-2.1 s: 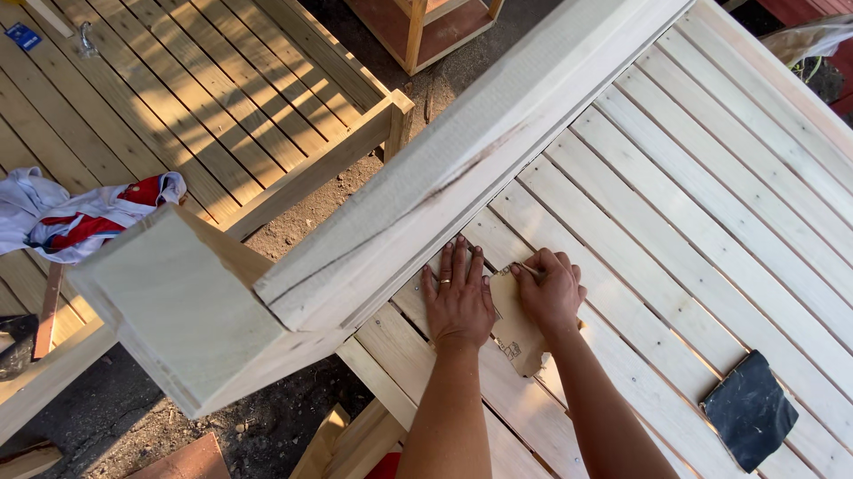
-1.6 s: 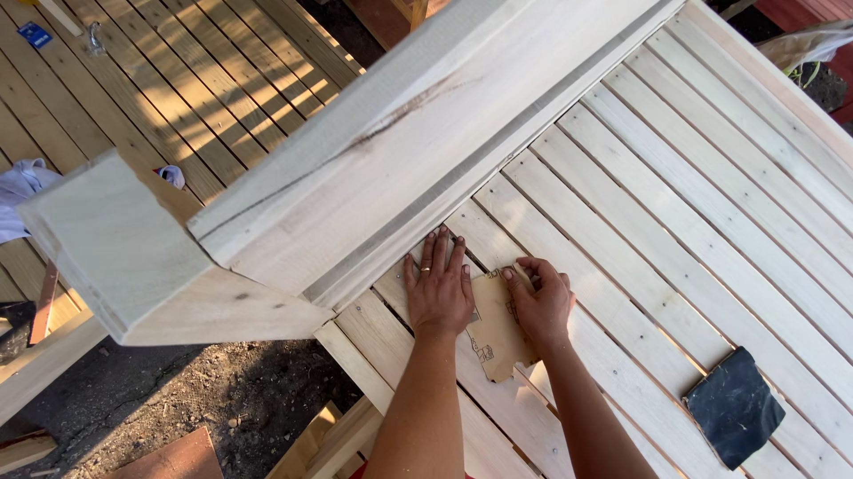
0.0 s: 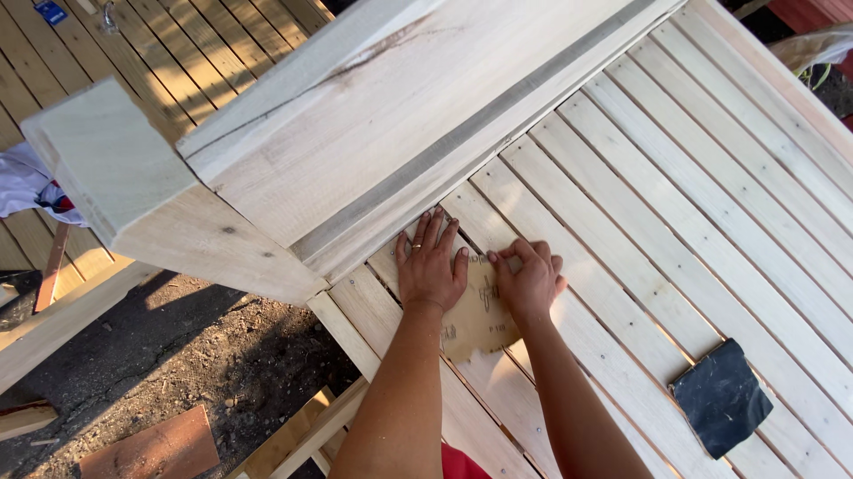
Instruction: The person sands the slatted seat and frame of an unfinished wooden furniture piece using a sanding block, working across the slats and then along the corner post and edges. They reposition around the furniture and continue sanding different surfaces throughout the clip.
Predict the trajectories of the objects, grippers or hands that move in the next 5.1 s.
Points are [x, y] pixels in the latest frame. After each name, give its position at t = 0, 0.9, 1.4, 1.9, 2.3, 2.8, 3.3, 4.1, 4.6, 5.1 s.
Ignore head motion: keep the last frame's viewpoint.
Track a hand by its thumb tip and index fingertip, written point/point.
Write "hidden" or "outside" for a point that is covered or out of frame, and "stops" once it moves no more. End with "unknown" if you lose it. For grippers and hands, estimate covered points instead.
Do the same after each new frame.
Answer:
tan sandpaper sheet: [478, 309] [480, 305] [475, 295] [481, 301] [484, 299] [473, 301] [469, 297] [446, 288] [440, 275] [414, 274]
left hand: [464, 249]/[452, 218] [458, 247]/[450, 218] [456, 246]/[451, 217] [455, 245]/[452, 218] [458, 251]/[450, 221] [453, 250]/[441, 218] [502, 310]/[460, 251] [462, 274]/[456, 246] [461, 267]/[454, 235] [462, 289]/[447, 246]
right hand: [490, 254]/[499, 256] [486, 250]/[497, 250] [480, 239]/[493, 242] [486, 248]/[501, 251] [483, 244]/[498, 250] [532, 251]/[549, 233] [519, 256]/[536, 234] [515, 265]/[534, 243] stops

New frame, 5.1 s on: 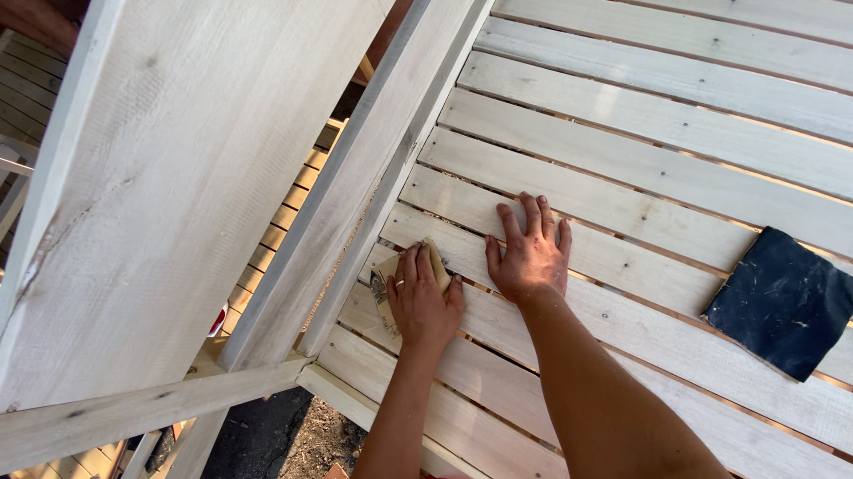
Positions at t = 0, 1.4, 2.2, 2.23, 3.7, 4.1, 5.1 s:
tan sandpaper sheet: [408, 283] [389, 296] [391, 301] [395, 300] [390, 292] [400, 301] [385, 299]
left hand: [454, 278]/[420, 244] [431, 274]/[434, 263] [437, 273]/[438, 265] [437, 276]/[439, 267] [441, 276]/[447, 263] [436, 277]/[442, 267] [433, 281]/[432, 269]

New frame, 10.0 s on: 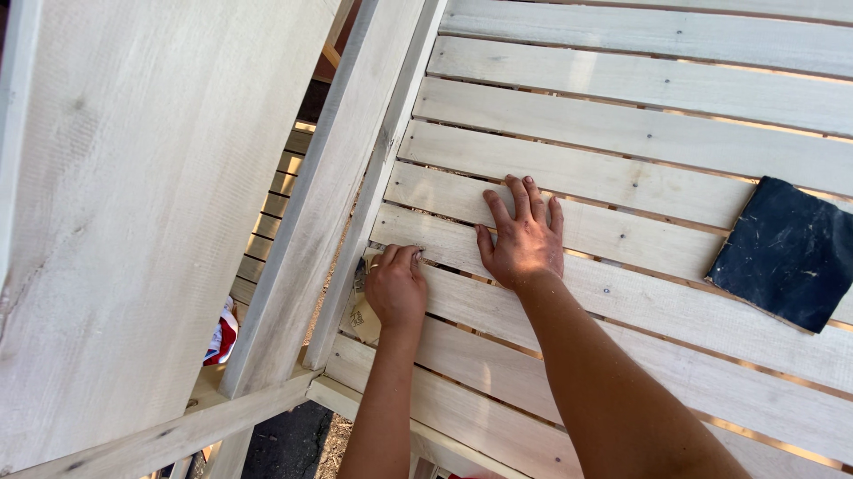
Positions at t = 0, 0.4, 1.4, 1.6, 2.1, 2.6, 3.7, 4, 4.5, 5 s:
tan sandpaper sheet: [375, 295] [385, 287] [436, 271] [427, 258] [465, 275] [461, 266] [426, 238] [447, 246] [423, 245] [438, 248]
left hand: [419, 264]/[421, 255] [445, 285]/[444, 256] [479, 279]/[472, 246] [462, 268]/[458, 241] [519, 309]/[500, 266] [349, 307]/[281, 349] [334, 297]/[277, 326] stops
right hand: [481, 227]/[489, 192] [482, 226]/[490, 193] [502, 208]/[496, 184] [506, 195]/[497, 174] [501, 180]/[494, 161] [473, 180]/[483, 144] [399, 308]/[376, 276] [413, 313]/[393, 283] [395, 303]/[375, 280] [390, 311]/[372, 269]

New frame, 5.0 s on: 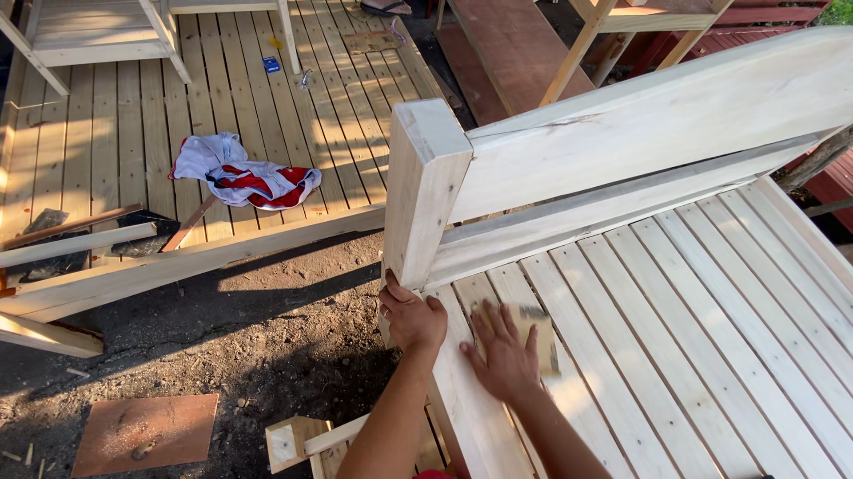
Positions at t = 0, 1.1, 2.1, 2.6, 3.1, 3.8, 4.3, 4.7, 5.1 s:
tan sandpaper sheet: [521, 343] [525, 361] [528, 362] [524, 351] [523, 350] [525, 345] [525, 342] [526, 362] [523, 352]
right hand: [461, 344]/[474, 309] [472, 360]/[486, 324] [469, 364]/[489, 322] [462, 362]/[486, 313] [464, 364]/[484, 314] [466, 355]/[485, 307] [466, 348]/[485, 307] [467, 369]/[484, 327] [466, 356]/[482, 317]

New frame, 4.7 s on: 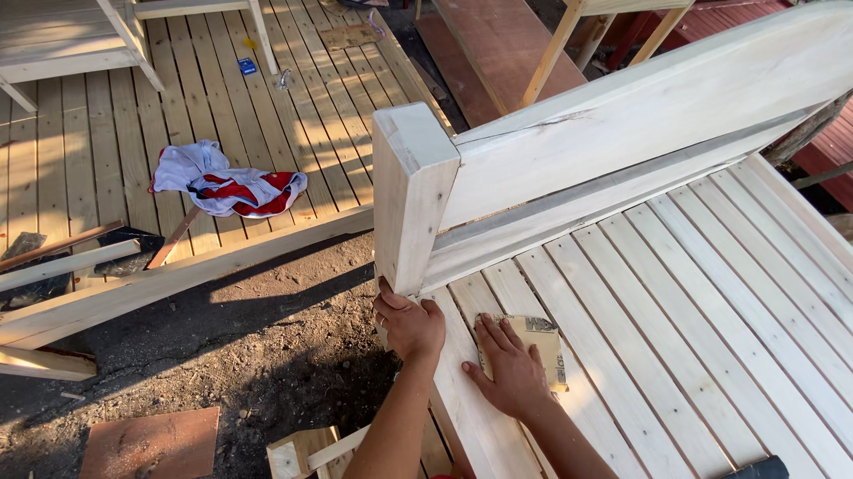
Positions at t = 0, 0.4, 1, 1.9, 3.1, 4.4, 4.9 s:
tan sandpaper sheet: [525, 354] [521, 345] [529, 359] [508, 318] [497, 326] [492, 322] [490, 321]
right hand: [466, 366]/[481, 322] [464, 353]/[478, 312] [473, 372]/[483, 327] [450, 338]/[461, 295] [453, 329]/[459, 293] [467, 322]/[456, 289] [453, 315]/[450, 287]

